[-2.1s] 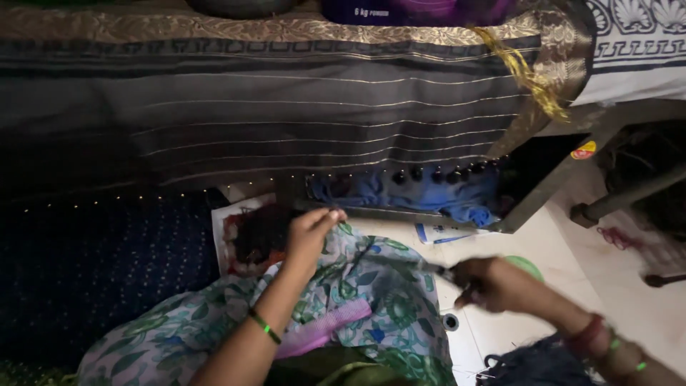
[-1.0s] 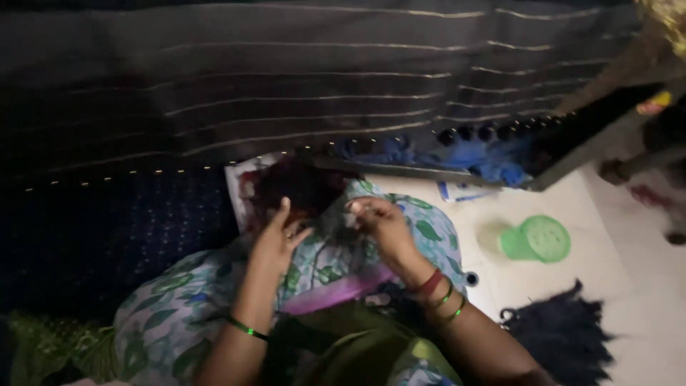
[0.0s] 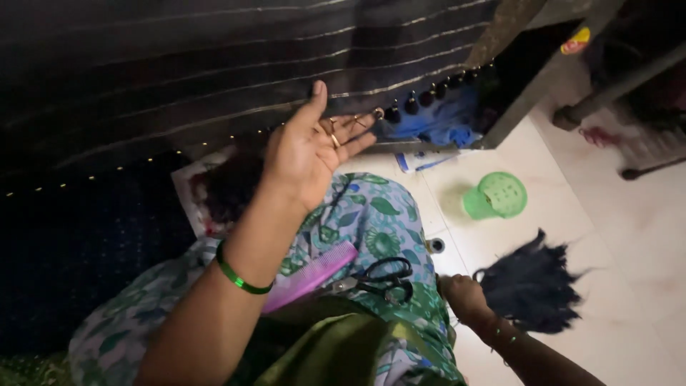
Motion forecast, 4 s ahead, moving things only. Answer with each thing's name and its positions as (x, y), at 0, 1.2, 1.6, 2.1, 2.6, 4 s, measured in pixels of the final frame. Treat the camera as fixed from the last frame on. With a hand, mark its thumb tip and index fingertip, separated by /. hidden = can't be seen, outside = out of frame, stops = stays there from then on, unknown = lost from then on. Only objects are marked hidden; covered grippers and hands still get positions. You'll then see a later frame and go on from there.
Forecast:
black thread bundle: hidden hidden (541, 241) (447, 178) (441, 185) (379, 223)
left hand: (316, 87)/(350, 100) (376, 116)/(372, 106) (349, 154)/(351, 142) (430, 212)/(425, 221) (358, 229)/(356, 226) (403, 159)/(390, 148)
right hand: (456, 296)/(451, 288) (527, 240)/(529, 240) (544, 232)/(544, 230) (505, 137)/(501, 135) (579, 81)/(582, 78) (440, 142)/(441, 131)

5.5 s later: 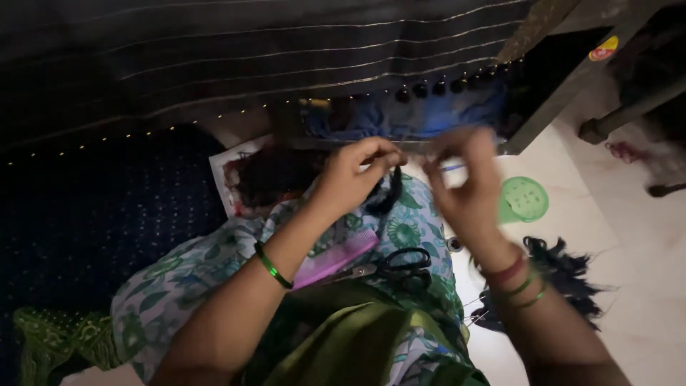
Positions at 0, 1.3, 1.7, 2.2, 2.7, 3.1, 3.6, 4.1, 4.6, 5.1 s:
pink comb: (334, 258) (411, 194) (438, 175) (398, 189) (463, 181) (415, 196) (444, 167) (446, 174) (456, 172) (453, 171)
black thread bundle: (386, 198) (395, 218) (396, 217) (393, 212) (394, 217) (377, 228) (379, 217) (376, 222) (377, 225) (379, 227)
left hand: (398, 158)/(402, 155) (378, 243)/(376, 247) (360, 241)/(360, 245) (372, 241)/(369, 245) (357, 247)/(355, 251) (334, 252)/(333, 255) (328, 246)/(328, 251) (326, 254)/(325, 257) (326, 257)/(323, 262) (329, 262)/(327, 267)
right hand: (412, 177)/(418, 164) (452, 220)/(453, 212) (441, 219)/(441, 218) (431, 215)/(434, 215) (451, 210)/(453, 211) (452, 222)/(453, 218) (449, 210)/(449, 209) (454, 211)/(457, 212) (449, 210)/(448, 207) (442, 207)/(444, 206)

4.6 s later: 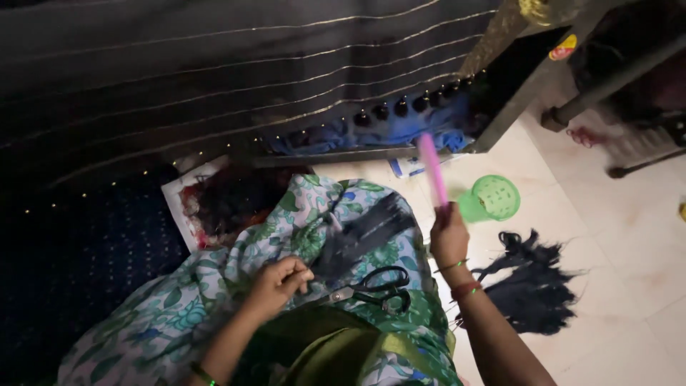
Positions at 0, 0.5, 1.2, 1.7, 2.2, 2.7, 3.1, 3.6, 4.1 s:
pink comb: (435, 176) (432, 175) (405, 186) (419, 184) (368, 223) (454, 184) (388, 208) (416, 189) (385, 210)
right hand: (431, 214)/(430, 210) (423, 212)/(426, 210) (415, 226)/(419, 218) (428, 222)/(430, 220) (424, 239)/(424, 232) (443, 216)/(440, 220) (430, 233)/(429, 230) (421, 226)/(425, 220) (421, 245)/(422, 233)

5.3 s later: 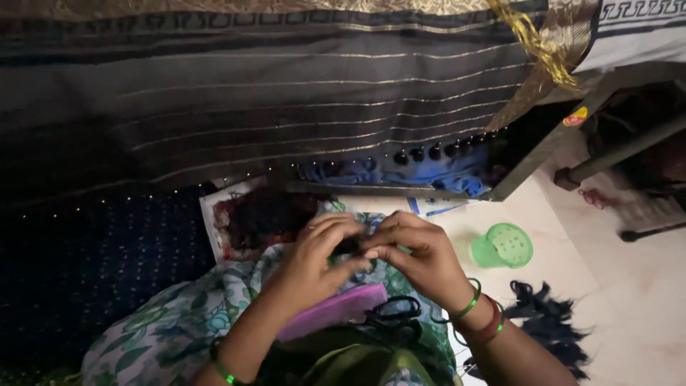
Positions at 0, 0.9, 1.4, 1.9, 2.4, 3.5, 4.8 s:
black thread bundle: (352, 244) (457, 207) (407, 225) (405, 214) (402, 215) (396, 213) (396, 214)
left hand: (361, 257)/(358, 242) (371, 172)/(371, 163) (379, 200)/(378, 193) (387, 217)/(384, 209) (387, 221)/(387, 217) (384, 224)/(387, 221) (387, 226)/(390, 225)
right hand: (372, 255)/(366, 243) (470, 173)/(462, 162) (422, 203)/(413, 187) (420, 208)/(404, 193) (413, 208)/(400, 196) stops

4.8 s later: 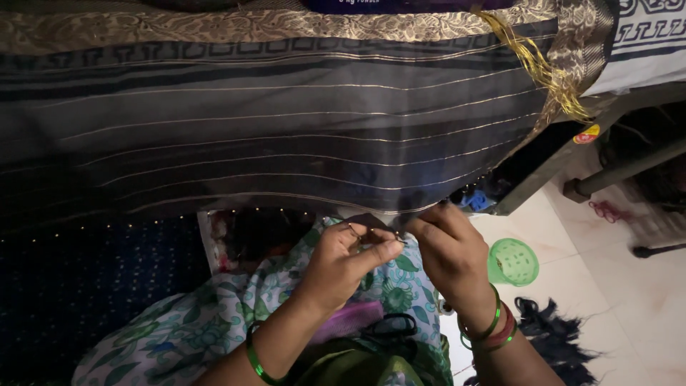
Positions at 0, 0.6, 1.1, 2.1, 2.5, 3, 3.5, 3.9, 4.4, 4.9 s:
black thread bundle: (403, 234) hidden hidden hidden (400, 232) (400, 234) (400, 232) (400, 229) (400, 227) (430, 229)
left hand: (393, 246)/(397, 245) (394, 246)/(396, 246) (392, 249)/(396, 246) (393, 250)/(396, 249) (405, 266)/(402, 265) (404, 247)/(396, 241) (403, 249)/(396, 246) (403, 252)/(397, 250) (402, 246)/(393, 232) (412, 225)/(429, 228)
right hand: (416, 228)/(405, 219) (417, 231)/(408, 221) (413, 233)/(408, 229) (414, 233)/(407, 226) (427, 230)/(420, 219) (416, 233)/(407, 223) (414, 236)/(411, 228) (413, 240)/(413, 232) (425, 244)/(427, 239) (452, 218)/(449, 212)

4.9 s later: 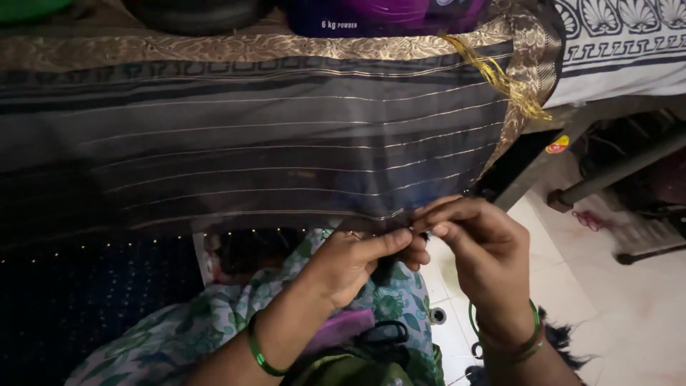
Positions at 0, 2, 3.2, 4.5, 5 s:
black thread bundle: (418, 236) (492, 261) (374, 251) (388, 250) (371, 244)
bunch of gold threads: (496, 76) (496, 76) (496, 76) (496, 76) (495, 91)
left hand: (402, 233)/(418, 235) (382, 244)/(389, 235) (374, 223)/(377, 230) (382, 230)/(383, 229) (382, 225)/(381, 224)

